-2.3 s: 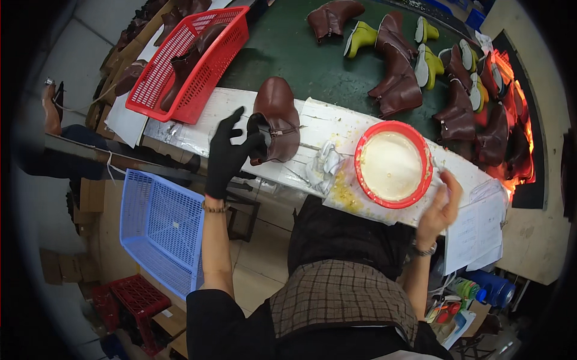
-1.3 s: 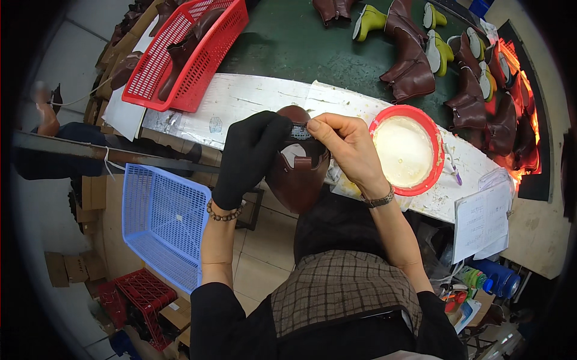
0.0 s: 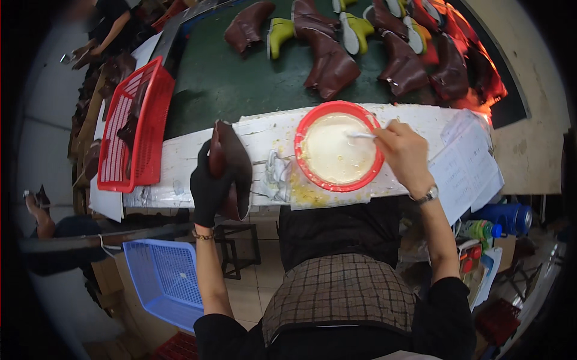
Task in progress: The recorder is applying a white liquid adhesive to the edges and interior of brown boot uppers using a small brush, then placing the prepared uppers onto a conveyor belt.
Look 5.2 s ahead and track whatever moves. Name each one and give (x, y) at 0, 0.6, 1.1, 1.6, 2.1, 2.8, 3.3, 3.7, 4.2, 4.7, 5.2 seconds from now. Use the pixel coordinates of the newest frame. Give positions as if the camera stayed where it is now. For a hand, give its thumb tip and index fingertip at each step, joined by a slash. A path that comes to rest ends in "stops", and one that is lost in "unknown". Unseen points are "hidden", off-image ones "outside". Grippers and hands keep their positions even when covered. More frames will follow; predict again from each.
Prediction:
white and purple toothbrush: (366, 136) (363, 144) (356, 152) (375, 137) (359, 130) (354, 184) (372, 141) (366, 145) (361, 147) (350, 150) (412, 111)
brown boot upper: (231, 169) (292, 203) (272, 152) (231, 144) (294, 146) (254, 96) (247, 147) (266, 181) (312, 197) (321, 208) (257, 79)
left hand: (233, 169)/(209, 141) (288, 182)/(292, 167) (254, 142)/(251, 130) (245, 179)/(207, 140) (283, 198)/(259, 160) (207, 149)/(215, 135) (235, 198)/(217, 166) (248, 206)/(234, 172) (272, 203)/(262, 167) (279, 211)/(274, 174) (261, 109)/(242, 75)
right hand: (379, 142)/(378, 135) (372, 148)/(372, 137) (366, 158)/(366, 146) (388, 143)/(388, 138) (370, 141)/(371, 132) (363, 187)/(367, 175) (380, 142)/(382, 141) (377, 146)/(378, 139) (373, 148)/(373, 139) (362, 151)/(361, 139) (412, 124)/(408, 120)

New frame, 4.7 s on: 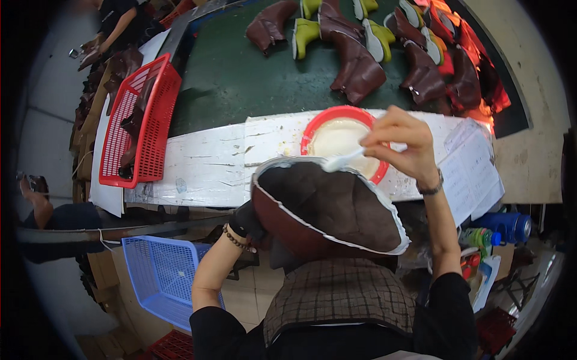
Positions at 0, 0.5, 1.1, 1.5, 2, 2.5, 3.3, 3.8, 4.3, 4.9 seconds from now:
white and purple toothbrush: (354, 155) (414, 118) (421, 125) (418, 124) (418, 118) (415, 124) (413, 124) (414, 124) (411, 135) (378, 151)
brown boot upper: (323, 211) (266, 83) (285, 77) stops
brown boot upper: (132, 123) (132, 123) (136, 141) (120, 102) (221, 138) (226, 142) (228, 143) (225, 147) (195, 169) (252, 170)
left hand: (281, 213)/(277, 177) (267, 111)/(249, 77) (140, 103)/(134, 99) (118, 124)/(108, 124) (218, 182)/(226, 172) (216, 134)/(216, 135) (213, 136)/(219, 137) (214, 135)/(220, 136) (161, 168)/(165, 160) (246, 148)/(244, 135)
right hand: (366, 156)/(365, 144) (414, 131)/(411, 127) (421, 137)/(419, 133) (418, 137)/(415, 133) (418, 131)/(413, 127) (416, 137)/(412, 131) (415, 137)/(410, 131) (416, 136)/(410, 130) (422, 145)/(420, 140) (386, 154)/(390, 149)

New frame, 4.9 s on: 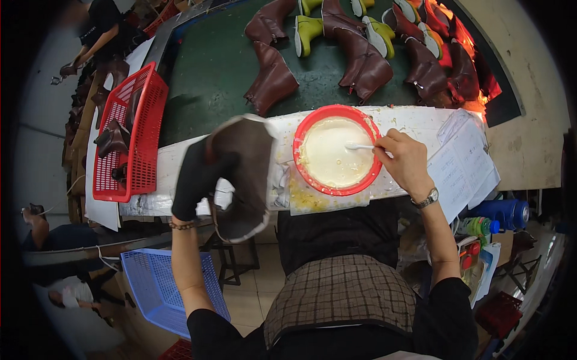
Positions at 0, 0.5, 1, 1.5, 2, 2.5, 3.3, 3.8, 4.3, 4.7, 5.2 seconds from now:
white and purple toothbrush: (368, 148) (368, 146) (372, 155) (372, 119) (370, 132) (366, 154) (374, 118) (363, 143) (358, 146) (376, 155) (351, 143)
brown boot upper: (242, 178) (304, 186) (315, 134) (288, 141) (317, 145) (293, 111) (306, 179) (283, 190) (295, 197) (288, 189) (325, 203)
left hand: (234, 156)/(231, 143) (294, 166)/(293, 145) (288, 122)/(263, 87) (289, 200)/(239, 156) (291, 204)/(264, 159) (273, 174)/(236, 143) (237, 202)/(244, 187) (220, 175)/(232, 163) (221, 169)/(237, 159) (236, 172)/(253, 163) (286, 205)/(296, 192)
right hand: (376, 150)/(380, 144) (375, 150)/(376, 139) (340, 156)/(347, 169) (373, 135)/(377, 131) (383, 139)/(384, 135) (376, 156)/(378, 145) (386, 124)/(387, 119) (375, 144)/(375, 136) (370, 150)/(370, 140) (385, 159)/(384, 150) (365, 143)/(362, 135)

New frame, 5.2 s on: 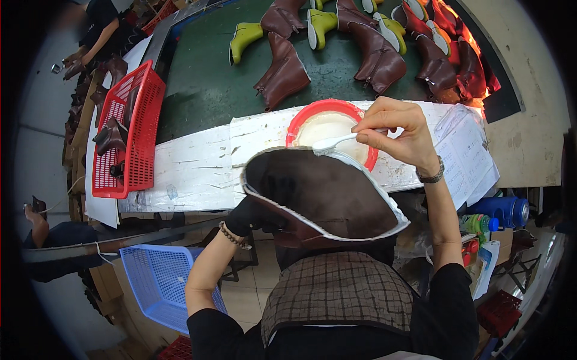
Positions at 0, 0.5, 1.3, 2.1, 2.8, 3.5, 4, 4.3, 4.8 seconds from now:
white and purple toothbrush: (348, 138) (324, 137) (311, 159) (321, 92) (410, 115) (414, 115) (429, 126) (414, 111) (361, 134)
brown boot upper: (321, 198) (333, 204) (260, 108) (225, 79) (204, 70) (230, 27) stops
brown boot upper: (111, 137) (111, 137) (111, 137) (111, 137) (111, 137) (111, 137) (133, 115) (77, 147) (231, 142)
left hand: (283, 199)/(293, 187) (293, 218)/(303, 197) (253, 155)/(225, 123) (226, 135)/(211, 106) (224, 98)/(220, 98) (208, 52)/(195, 42) (127, 122)/(114, 122) (47, 166)/(44, 153) (227, 67)/(219, 46)
right hand: (361, 137)/(359, 129) (339, 134)/(335, 123) (334, 165)/(328, 155) (292, 138)/(310, 103) (391, 148)/(415, 114) (404, 133)/(415, 111) (425, 132)/(433, 121) (407, 123)/(411, 117) (372, 138)/(372, 131)

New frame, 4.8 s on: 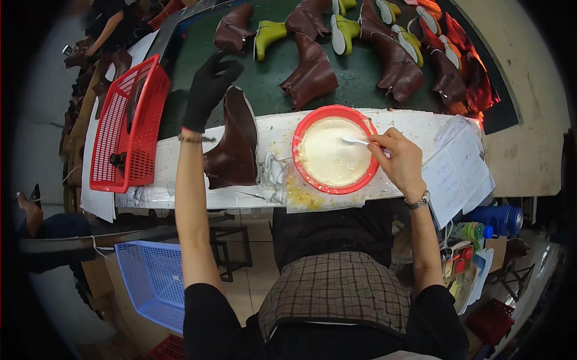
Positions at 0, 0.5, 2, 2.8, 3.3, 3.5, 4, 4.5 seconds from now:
white and purple toothbrush: (363, 142) (375, 152) (359, 150) (354, 161) (367, 144) (366, 140) (368, 148) (353, 143)
brown boot upper: (234, 144) (233, 147) (238, 135) (265, 100) (271, 120) (255, 158) (264, 178) (306, 193)
left hand: (234, 69)/(228, 48) (223, 136)/(217, 117) (254, 177)/(217, 140) (264, 158)/(243, 135) (261, 149)/(246, 125) (249, 153)/(227, 127) (253, 168)/(232, 139) (279, 168)/(257, 138)
right hand: (373, 146)/(374, 140) (385, 156)/(386, 152) (368, 157)/(369, 149) (364, 166)/(366, 155) (375, 147)/(376, 144) (376, 144)/(377, 141) (375, 150)/(375, 142) (364, 144)/(364, 136)

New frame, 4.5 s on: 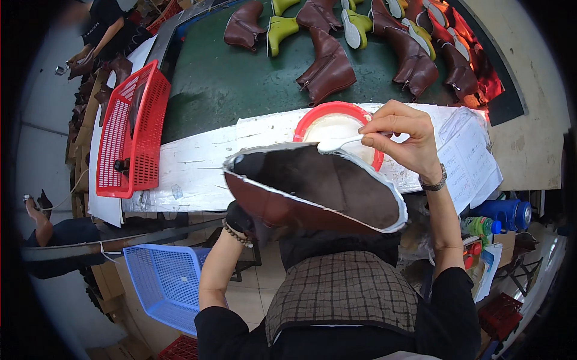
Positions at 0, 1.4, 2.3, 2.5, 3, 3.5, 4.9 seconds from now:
white and purple toothbrush: (355, 139) (409, 108) (415, 120) (409, 116) (401, 119) (393, 148) (393, 148)
brown boot upper: (311, 191) (245, 67) (266, 76) stops
brown boot upper: (137, 103) (137, 103) (143, 100) (122, 79) (229, 164) (230, 154) (221, 160)
left hand: (282, 166)/(260, 136) (260, 85)/(237, 70) (139, 113)/(133, 105) (116, 106)/(108, 101) (198, 170)/(205, 158) (223, 151)/(211, 136) (219, 154)/(207, 147)
right hand: (367, 139)/(367, 130) (410, 125)/(407, 120) (410, 136)/(409, 130) (406, 134)/(405, 128) (408, 132)/(404, 126) (407, 123)/(407, 114) (462, 46)/(464, 52)

